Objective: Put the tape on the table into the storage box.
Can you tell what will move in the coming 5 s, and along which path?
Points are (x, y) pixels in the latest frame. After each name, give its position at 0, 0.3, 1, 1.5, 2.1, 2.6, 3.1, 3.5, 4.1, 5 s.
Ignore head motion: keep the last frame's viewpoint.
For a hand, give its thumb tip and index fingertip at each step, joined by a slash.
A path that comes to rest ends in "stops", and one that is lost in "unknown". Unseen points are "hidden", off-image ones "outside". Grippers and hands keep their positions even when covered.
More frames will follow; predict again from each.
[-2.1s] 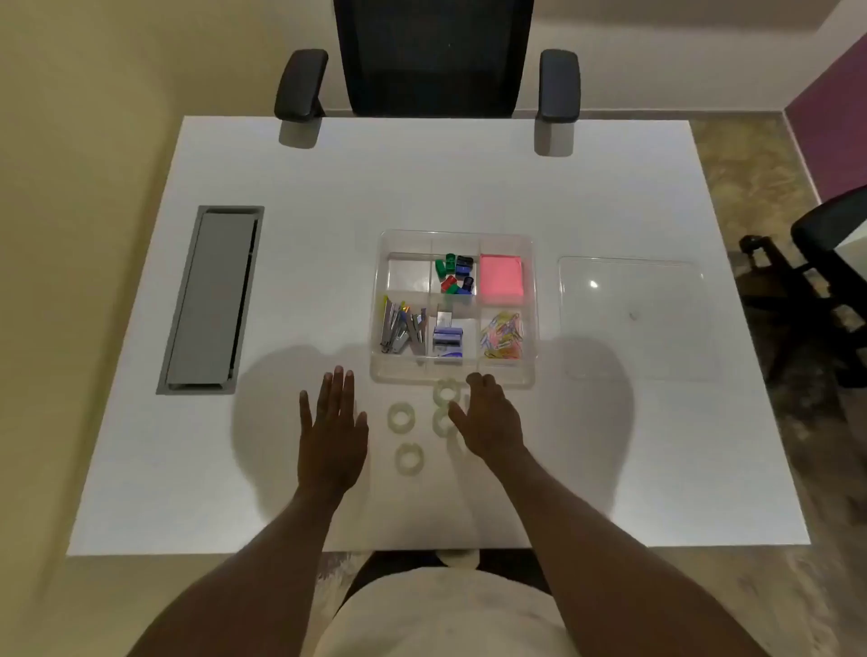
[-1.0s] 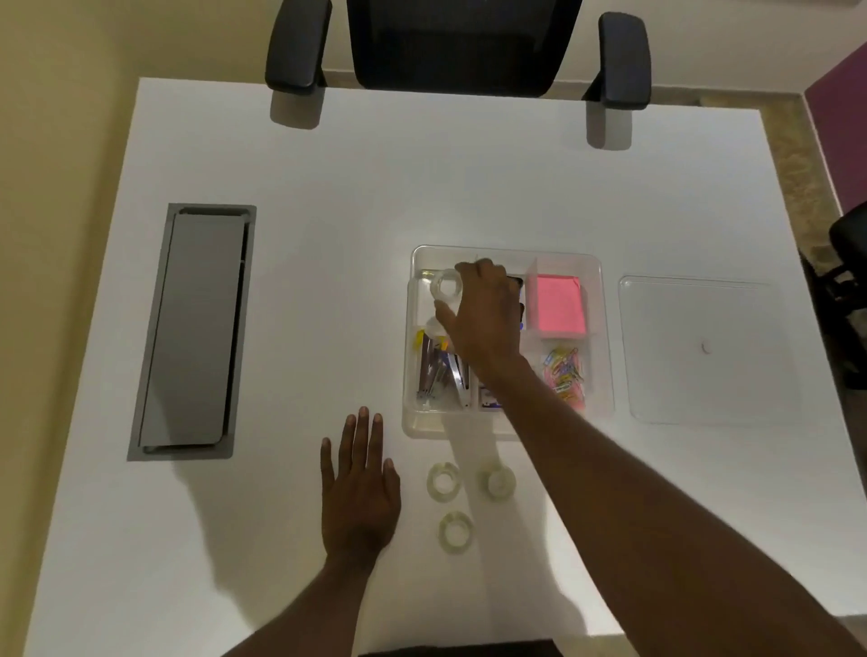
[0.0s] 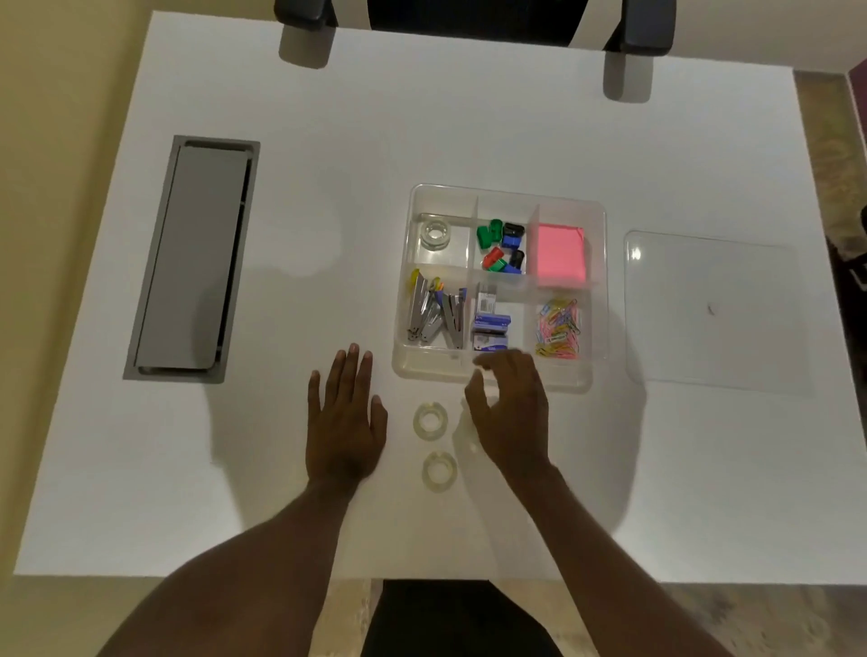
clear tape roll: (484, 429) (483, 429) (469, 257) (451, 235) stops
clear tape roll: (431, 421) (431, 421) (431, 421) (431, 421) (431, 421) (431, 421) (433, 343) (438, 222) (432, 246) (430, 253)
right hand: (475, 382)/(480, 365) (469, 451)/(485, 410) (460, 278)/(471, 239) (462, 236)/(462, 217) (445, 286)/(450, 273) (411, 444)/(439, 402) (417, 362)/(444, 323) (430, 235)/(450, 207) (421, 254)/(448, 217) (421, 383)/(430, 370)

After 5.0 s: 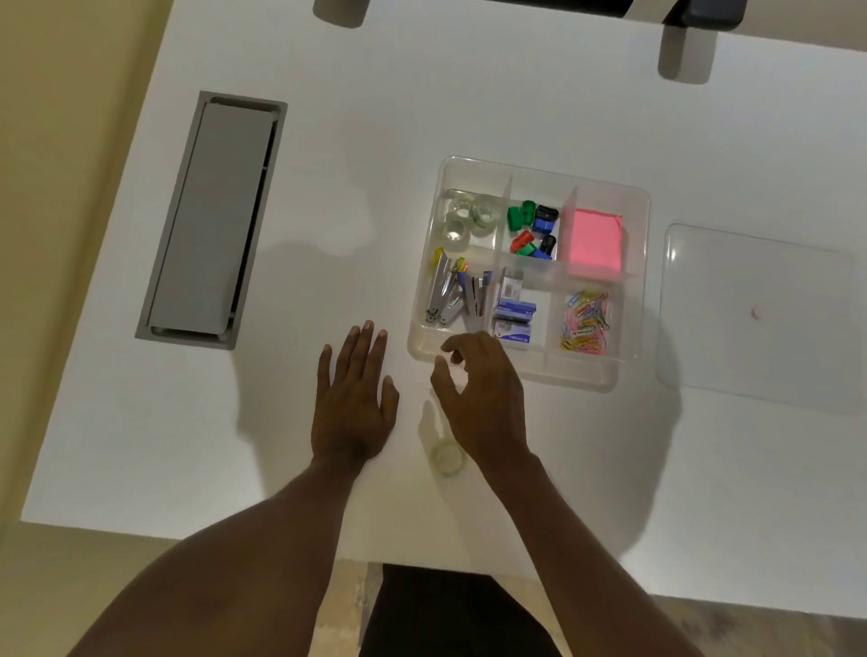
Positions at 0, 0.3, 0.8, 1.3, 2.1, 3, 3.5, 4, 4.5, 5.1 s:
clear tape roll: (448, 456) (448, 456) (458, 407) (494, 212) (472, 208) (468, 220) (469, 221) (461, 215) hidden hidden
right hand: (436, 366)/(447, 354) (421, 465)/(453, 418) (436, 417)/(462, 380) (476, 233)/(500, 198) (465, 209)/(497, 190) (483, 206)/(457, 190) (480, 205)/(461, 193) (478, 196)/(462, 187) (478, 216)/(451, 218) (488, 240)/(449, 228)

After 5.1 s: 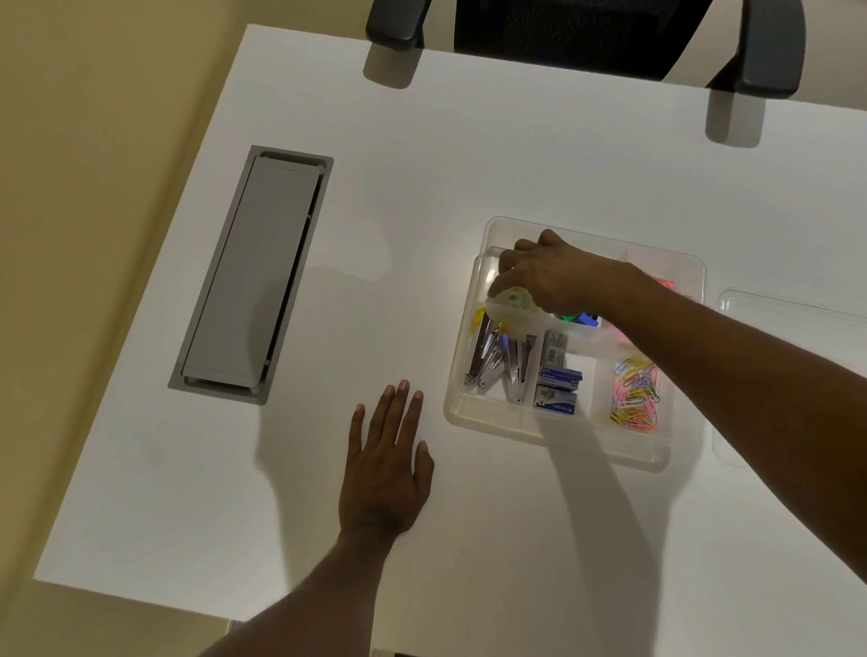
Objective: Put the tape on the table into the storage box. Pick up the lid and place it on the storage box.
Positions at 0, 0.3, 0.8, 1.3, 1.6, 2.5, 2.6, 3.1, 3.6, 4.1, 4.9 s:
left hand: (422, 441)/(414, 393) (423, 440)/(414, 392) (422, 441)/(413, 392) (423, 441)/(414, 392) (422, 442)/(414, 393) (421, 444)/(413, 394) (420, 444)/(412, 393) (420, 445)/(412, 393) (420, 446)/(412, 395) (442, 467)/(427, 437) (783, 488)/(768, 464)
right hand: (531, 302)/(491, 288) (516, 299)/(494, 292) (523, 275)/(496, 276) (523, 287)/(508, 258) (530, 285)/(507, 256) (525, 298)/(543, 265) (512, 319)/(552, 278) (504, 338)/(543, 293) (530, 373)/(551, 344) (608, 451)/(623, 424) outside

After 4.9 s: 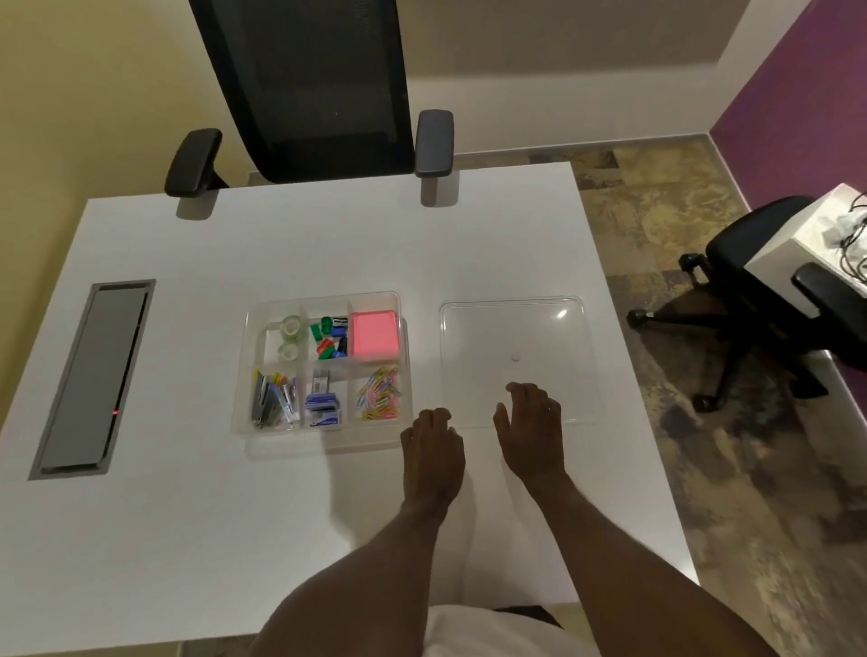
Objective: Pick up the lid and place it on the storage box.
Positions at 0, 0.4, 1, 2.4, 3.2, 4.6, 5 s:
clear plastic lid: (515, 358) (515, 358) (515, 358) (306, 253) (308, 363) (316, 362) (318, 361)
left hand: (450, 427)/(451, 415) (463, 391)/(451, 373) (465, 368)/(436, 356) (180, 259)/(200, 258) (223, 366)/(226, 357) (243, 370)/(239, 367) (244, 374)/(240, 370)
right hand: (506, 406)/(514, 393) (552, 376)/(564, 363) (568, 358)/(595, 354) (425, 250)/(420, 247) (398, 353)/(407, 344) stops

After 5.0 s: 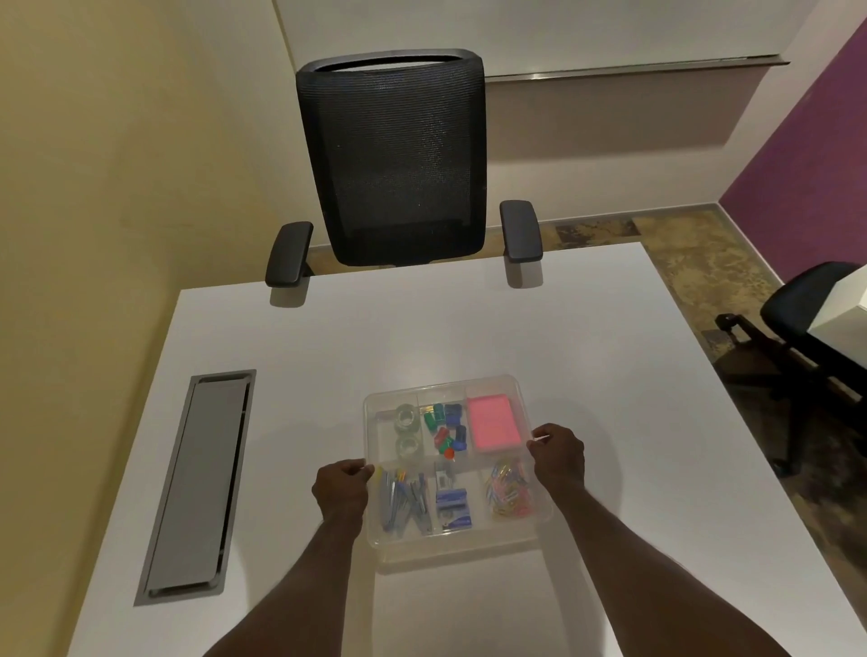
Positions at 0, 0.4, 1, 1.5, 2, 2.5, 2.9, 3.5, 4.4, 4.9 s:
left hand: (373, 472)/(365, 468) (436, 447)/(417, 413) (489, 447)/(459, 381) (486, 449)/(459, 383) (504, 462)/(492, 398) (508, 462)/(487, 395) (510, 459)/(485, 394) (438, 479)/(420, 458) (385, 526)/(365, 532) (367, 412)/(352, 404)
right hand: (534, 445)/(537, 437) (523, 431)/(531, 421) (509, 374)/(507, 382) (505, 373)/(509, 378) (532, 460)/(531, 466) (545, 518)/(542, 516) (540, 513)/(554, 501) (449, 537)/(452, 501) (449, 532)/(447, 496) (409, 519)/(409, 467)

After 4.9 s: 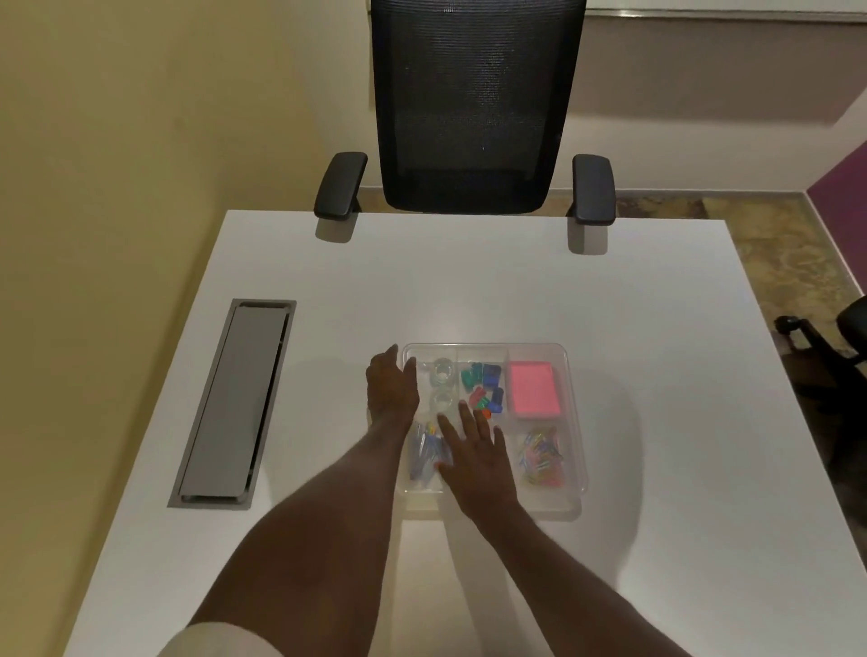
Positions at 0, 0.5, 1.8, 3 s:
left hand: (408, 359)/(393, 349) (408, 341)/(410, 366) (494, 495)/(476, 449) (481, 424)/(471, 387)
right hand: (439, 471)/(445, 420) (434, 483)/(443, 432) (513, 491)/(519, 465) (517, 416)/(522, 423)

